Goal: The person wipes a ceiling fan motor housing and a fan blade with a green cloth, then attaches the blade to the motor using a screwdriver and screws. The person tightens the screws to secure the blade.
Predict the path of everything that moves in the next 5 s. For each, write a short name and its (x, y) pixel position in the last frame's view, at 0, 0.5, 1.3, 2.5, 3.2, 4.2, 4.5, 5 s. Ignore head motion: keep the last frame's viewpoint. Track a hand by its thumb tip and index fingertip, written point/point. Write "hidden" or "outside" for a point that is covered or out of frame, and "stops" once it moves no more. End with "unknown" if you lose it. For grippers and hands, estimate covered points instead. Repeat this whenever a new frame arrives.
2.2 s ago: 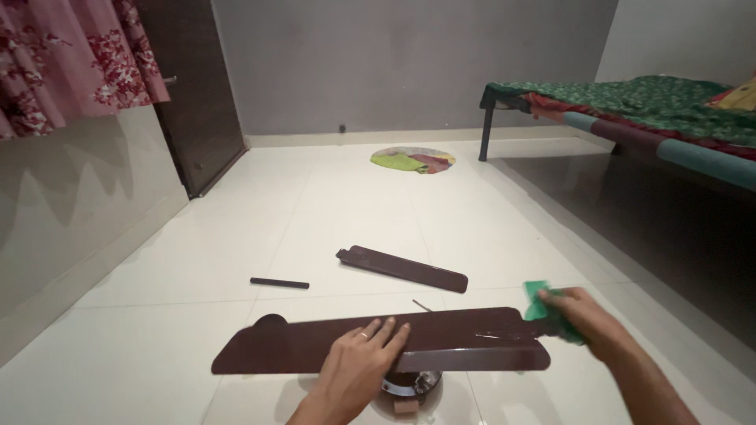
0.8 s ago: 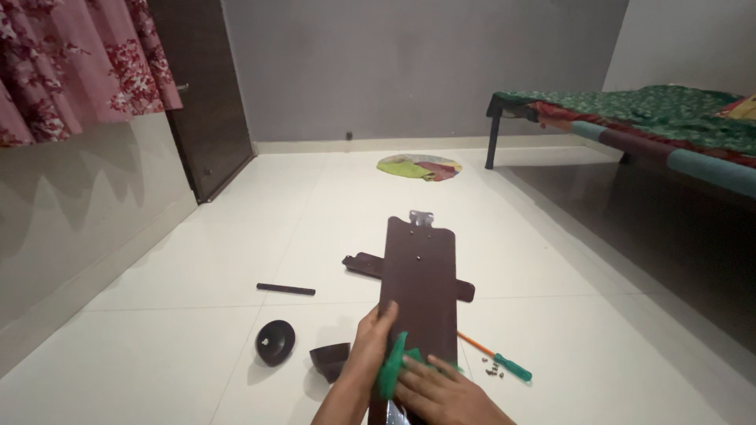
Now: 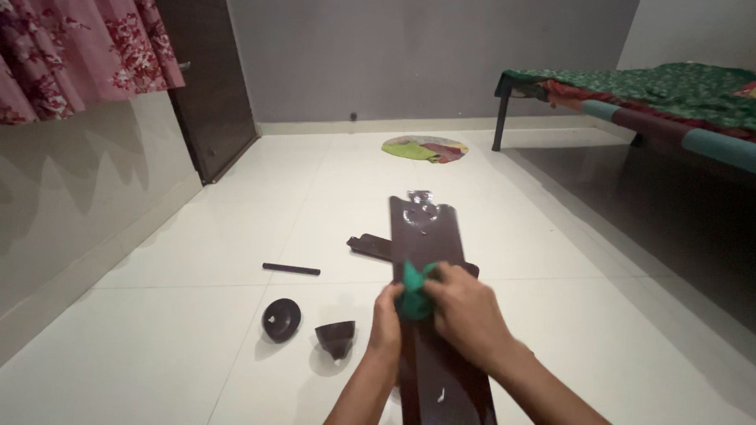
dark brown fan blade: (437, 321) (381, 287) (360, 283) (446, 316) (375, 287) (442, 294) (435, 280) (456, 259)
green mesh cloth: (415, 294) (452, 356) (408, 368) (492, 232) (434, 350) (437, 213) (506, 219) (489, 220)
left hand: (399, 278)/(424, 286) (338, 254)/(349, 245) (299, 263)/(314, 255) (432, 297)/(434, 294) (341, 248)/(345, 250) (430, 285)/(434, 278) (426, 273)/(426, 255) (446, 252)/(406, 229)
right hand: (433, 295)/(424, 291) (466, 379)/(455, 366) (422, 394)/(404, 373) (508, 259)/(484, 225) (466, 377)/(432, 348) (452, 230)/(435, 217) (519, 216)/(508, 198) (473, 205)/(471, 209)

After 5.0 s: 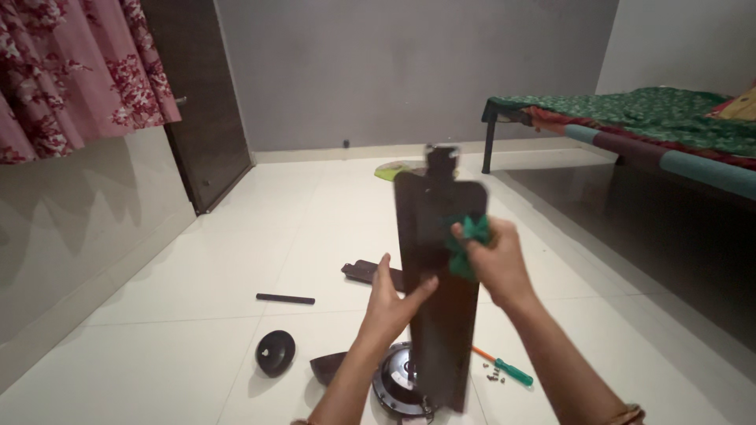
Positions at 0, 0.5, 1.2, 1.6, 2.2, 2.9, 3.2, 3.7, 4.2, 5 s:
dark brown fan blade: (442, 283) (482, 317) (434, 299) (425, 294) (431, 317) (468, 345) (450, 326) (460, 321) (461, 326) (480, 361)
green mesh cloth: (469, 246) (372, 283) (453, 297) (511, 334) outside outside outside outside (643, 397) (620, 378)
left hand: (431, 277)/(393, 255) (348, 264)/(392, 264) (344, 266)/(381, 250) (346, 267)/(378, 253) (338, 287)/(367, 269) (367, 294)/(401, 281) (376, 282)/(404, 272) (388, 283)/(410, 272) (388, 292)/(407, 279) (392, 310)/(419, 312)
right hand: (455, 230)/(454, 234) (395, 321)/(369, 276) (454, 299)/(459, 268) (510, 332)/(523, 308) (598, 379)/(591, 344) (539, 318)/(557, 319) (590, 410)/(592, 369) outside (635, 393)/(637, 363) (464, 392)/(453, 313)

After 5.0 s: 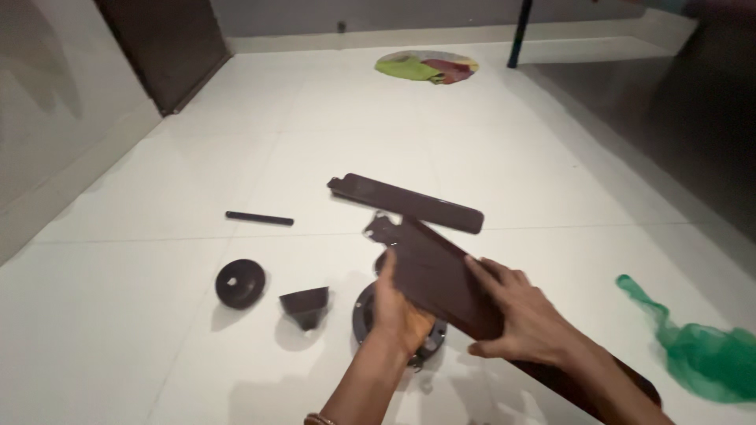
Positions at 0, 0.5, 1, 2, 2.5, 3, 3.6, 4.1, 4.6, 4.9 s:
dark brown fan blade: (502, 319) (526, 319) (563, 326) (603, 396) (600, 398) (588, 397) (587, 395) (596, 401) stops
dark cone-shaped canopy cup: (305, 307) (318, 299) (280, 294) stops
left hand: (389, 249)/(425, 248) (324, 305)/(323, 288) (283, 305)/(284, 288) (407, 302)/(401, 290) (410, 303)/(404, 298) (411, 305)/(406, 298) (434, 326)/(434, 324) (430, 338)/(432, 333) (436, 345)/(445, 324) (436, 344)/(442, 330)
right hand: (477, 354)/(471, 253) (492, 348)/(492, 267) (527, 352)/(525, 272) outside/(528, 336) outside/(522, 343) outside/(522, 345) outside/(523, 339) (533, 424)/(509, 338) stops

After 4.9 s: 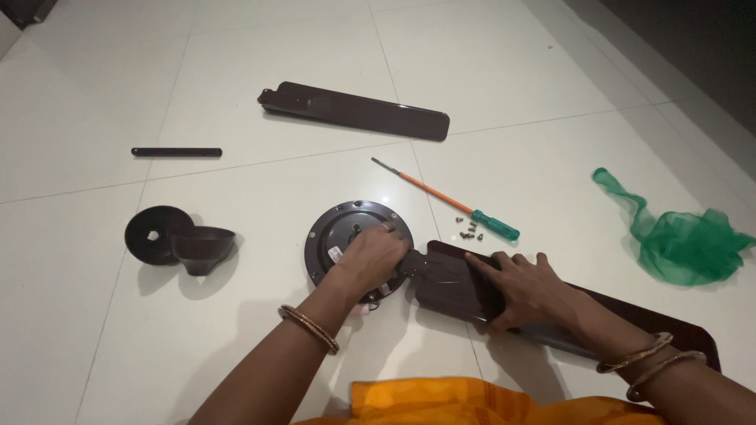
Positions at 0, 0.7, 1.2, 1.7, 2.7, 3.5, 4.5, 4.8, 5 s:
dark brown fan blade: (559, 309) (559, 312) (560, 314) (559, 315) (549, 319) (546, 319) (530, 317) stops
left hand: (393, 270)/(399, 254) (399, 272)/(399, 255) (399, 273)/(399, 258) (425, 303)/(423, 315) (424, 273)/(424, 276) (426, 275)/(426, 278) stops
right hand: (496, 338)/(470, 257) (492, 347)/(471, 259) (493, 347)/(470, 260) (494, 346)/(471, 259) (491, 346)/(467, 261) (499, 241)/(493, 218) (473, 240)/(470, 232) stops

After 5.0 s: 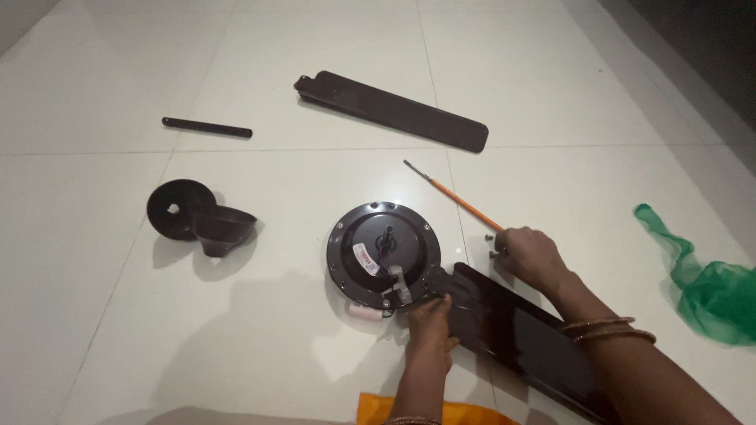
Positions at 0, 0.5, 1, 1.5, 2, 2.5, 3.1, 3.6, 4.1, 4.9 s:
dark brown fan blade: (553, 352) (554, 352) (555, 354) (558, 358) (569, 365) (563, 370) stops
right hand: (501, 262)/(500, 257) (511, 258)/(505, 250) (502, 257)/(504, 257) (483, 239)/(473, 230) (449, 263)/(445, 254) (447, 266)/(443, 260) (452, 272)/(436, 260) (441, 271)/(441, 267) (453, 266)/(442, 256) (456, 272)/(444, 267)

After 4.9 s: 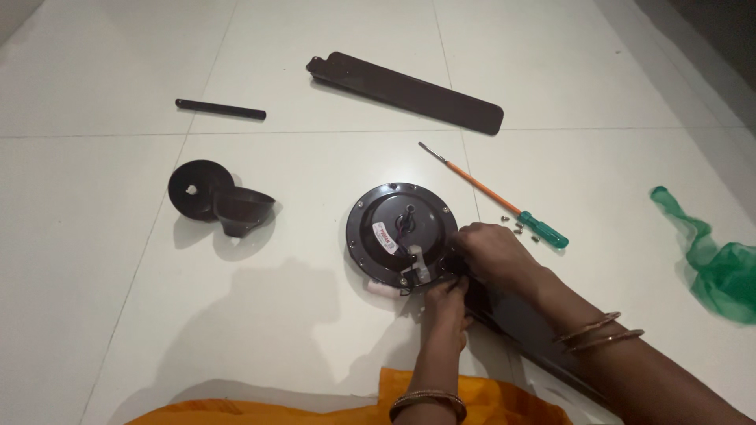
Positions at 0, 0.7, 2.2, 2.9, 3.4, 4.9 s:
dark brown fan blade: (572, 348) (571, 350) (571, 350) (570, 344) (560, 338) (567, 336)
left hand: (465, 278)/(467, 277) (464, 278)/(465, 278) (466, 277)/(465, 275) (458, 273)/(454, 273) stops
right hand: (471, 251)/(459, 246) (473, 251)/(456, 244) (467, 246)/(458, 245) (551, 233)/(557, 214) (552, 245)/(547, 238) (545, 241)/(538, 248)

